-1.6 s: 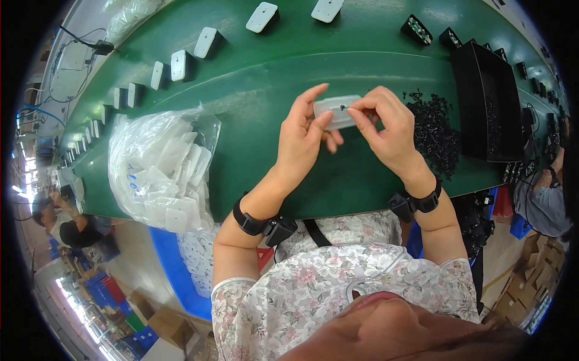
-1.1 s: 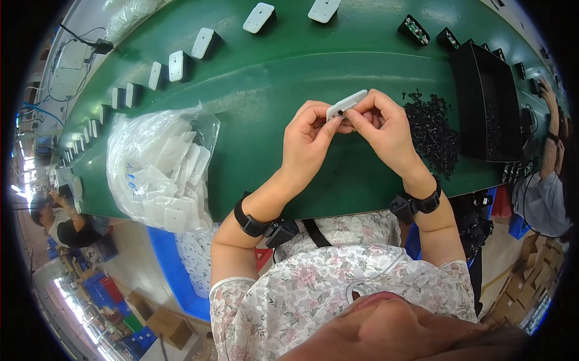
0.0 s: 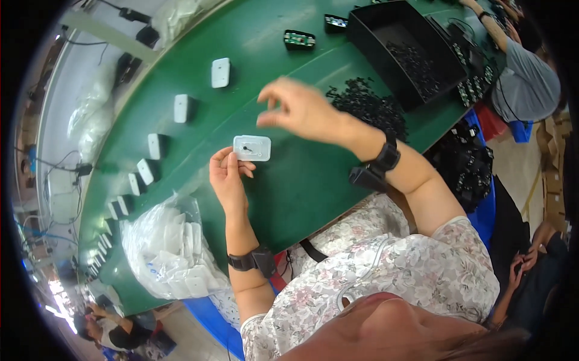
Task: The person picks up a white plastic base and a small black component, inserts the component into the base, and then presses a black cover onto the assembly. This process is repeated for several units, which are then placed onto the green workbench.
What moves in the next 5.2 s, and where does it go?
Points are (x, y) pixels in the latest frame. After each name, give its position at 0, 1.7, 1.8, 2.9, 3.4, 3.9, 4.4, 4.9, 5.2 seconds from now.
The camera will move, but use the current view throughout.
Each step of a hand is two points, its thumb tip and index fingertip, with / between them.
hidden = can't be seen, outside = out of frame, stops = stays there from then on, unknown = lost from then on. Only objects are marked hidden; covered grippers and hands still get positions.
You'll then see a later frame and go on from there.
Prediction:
white plastic base: (252, 148) hidden hidden (222, 149) (192, 121) (168, 155) stops
black cover with circuit board: (299, 40) (254, 159) (254, 158) hidden (200, 119) (176, 152) stops
left hand: (232, 150)/(236, 146) (253, 174)/(254, 145) (252, 172)/(253, 144) (231, 143)/(228, 137) (196, 118)/(201, 129) (235, 162)/(222, 165) (194, 220)/(189, 222) (223, 210)/(216, 210) (199, 256)/(189, 254)
right hand: (265, 115)/(269, 93) (284, 144)/(259, 141) (283, 143)/(258, 139) (258, 140)/(247, 117) (295, 76)/(292, 70) (310, 107)/(312, 99) (304, 94)/(305, 91) (286, 97)/(289, 95) (283, 100)/(287, 98)

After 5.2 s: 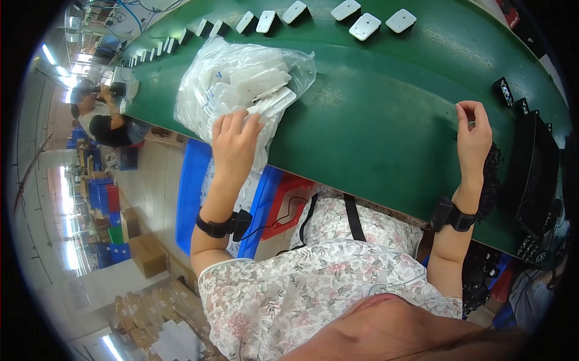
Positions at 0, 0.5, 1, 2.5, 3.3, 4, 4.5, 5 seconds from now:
white plastic base: hidden hidden hidden (427, 126) (433, 107) (428, 108) (433, 117) (414, 105)
black cover with circuit board: (503, 92) (503, 92) (503, 92) (503, 92) (503, 92) (503, 92) (503, 92) (482, 68)
bunch of white plastic bases: hidden (288, 91) (348, 91) stops
left hand: (261, 124)/(255, 114) (300, 85)/(284, 63) (360, 133)/(364, 113) (423, 113)/(423, 125) (423, 116)/(423, 112) (419, 112)/(419, 111) (414, 109)/(420, 109) (421, 94)/(412, 78)
right hand: (461, 103)/(462, 104) (455, 102)/(457, 103) (455, 103)/(458, 104) (441, 110)/(445, 108) (431, 118)/(435, 118) (438, 118)/(451, 110) (434, 119)/(442, 116) (469, 78)/(479, 64)

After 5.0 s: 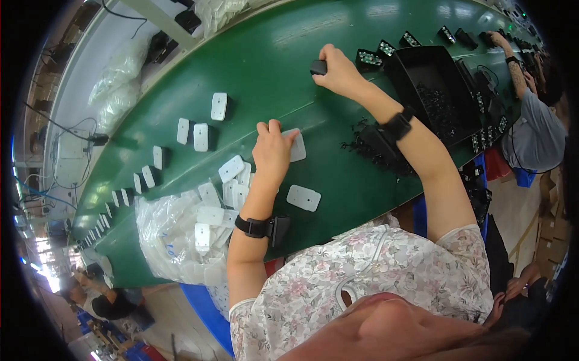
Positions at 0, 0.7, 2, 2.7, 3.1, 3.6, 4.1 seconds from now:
white plastic base: (295, 145) (298, 143) (293, 121) (244, 98) (235, 103) stops
white plastic base: (303, 198) (303, 198) (303, 198) (303, 198) (311, 192) (307, 187) (318, 175)
black cover with circuit board: (319, 68) (298, 133) (292, 110) (253, 102) (245, 106) stops
left hand: (294, 131)/(280, 125) (273, 151)/(282, 124) (289, 120)/(283, 109) (248, 112)/(235, 114) (319, 208)/(315, 185) (299, 177)/(297, 171) (303, 164)/(308, 157)
right hand: (321, 79)/(321, 59) (313, 134)/(301, 118) (306, 116)/(296, 99) (370, 122)/(369, 116) (363, 119)/(365, 114) (338, 148)/(330, 143) (318, 159)/(318, 152)

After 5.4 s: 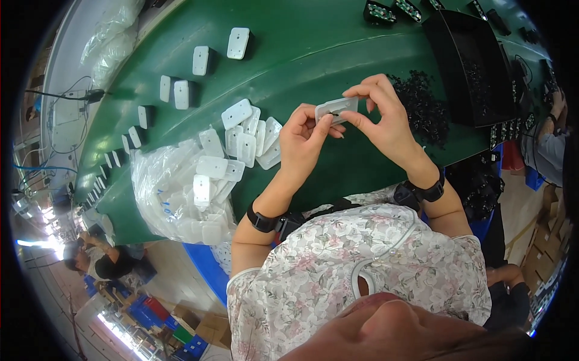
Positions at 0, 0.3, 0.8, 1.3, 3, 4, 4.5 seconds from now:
white plastic base: (337, 109) (343, 110) (317, 88) (327, 83) (293, 29) (268, 32) (268, 32)
white plastic base: (236, 114) (236, 114) (236, 114) (236, 114) hidden (236, 111) (243, 89)
black cover with circuit board: (380, 14) (380, 14) (368, 14) (362, 51) (287, 52) hidden hidden
small black component: (336, 114) (325, 102) (310, 86) (323, 84) hidden hidden hidden
left hand: (328, 117)/(329, 118) (331, 117)/(334, 115) (299, 73)/(300, 72) (321, 100)/(313, 73) (287, 34)/(286, 34) (234, 118)/(225, 106) (245, 98)/(240, 85)
right hand: (347, 115)/(351, 96) (343, 116)/(349, 107) (360, 23)/outside (367, 60)/(365, 38) (363, 52)/(363, 37) (371, 95)/(374, 91) (356, 88)/(353, 86)

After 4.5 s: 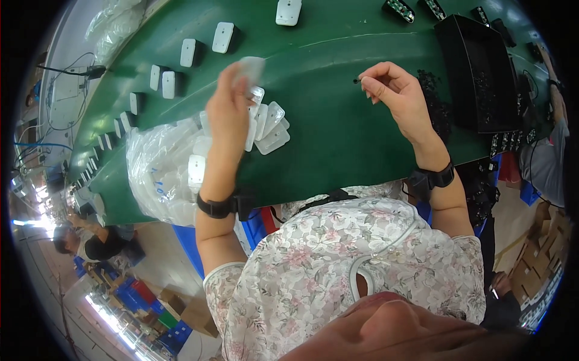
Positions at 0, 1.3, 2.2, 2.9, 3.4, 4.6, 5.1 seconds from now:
white plastic base: (249, 72) (341, 88) (342, 98) (326, 81) (341, 75) hidden (344, 69)
black cover with circuit board: (399, 10) (399, 10) (399, 10) (376, 5) (370, 45) (340, 77) (330, 57)
small black component: (356, 80) (339, 98) (341, 102) (321, 78) (341, 76) hidden hidden
left hand: (250, 81)/(246, 67) (334, 103)/(334, 98) (334, 104)/(333, 103) (315, 62)/(316, 61) (328, 90)/(332, 64) (329, 94)/(327, 65) (329, 68)/(323, 60)
right hand: (365, 81)/(363, 79) (349, 102)/(355, 102) (347, 99)/(355, 83) (370, 5)/outside (378, 57)/(375, 33) (352, 79)/(336, 61) (346, 68)/(337, 43)

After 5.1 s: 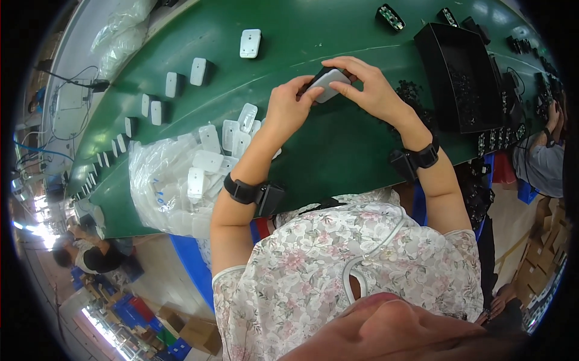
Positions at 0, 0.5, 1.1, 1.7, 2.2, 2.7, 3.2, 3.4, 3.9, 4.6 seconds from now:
white plastic base: (329, 86) (313, 29) (288, 37) stops
white plastic base: hidden hidden hidden (250, 111) (296, 112) (329, 118) (321, 117) (324, 123) (324, 106) (331, 115)
black cover with circuit board: (319, 76) (311, 46) hidden hidden hidden hidden hidden hidden hidden hidden
small black component: hidden hidden hidden (340, 104) (326, 106) (327, 107) (328, 108) (331, 103) (320, 113) (329, 118)
left hand: (319, 86)/(314, 79) (305, 30)/(305, 37) (276, 26)/(263, 34) (255, 122)/(244, 114) (299, 116)/(292, 104) (324, 117)/(326, 114) (319, 116)/(315, 97) (315, 119)/(315, 105) (314, 118)/(319, 113) (321, 120)/(324, 119)
right hand: (334, 85)/(326, 62) (354, 101)/(364, 94) (361, 101)/(363, 97) (345, 102)/(345, 100) (334, 103)/(331, 92) (336, 110)/(334, 101) (339, 111)/(339, 105) (337, 108)/(338, 105) (330, 117)/(332, 115) (335, 118)/(340, 106)

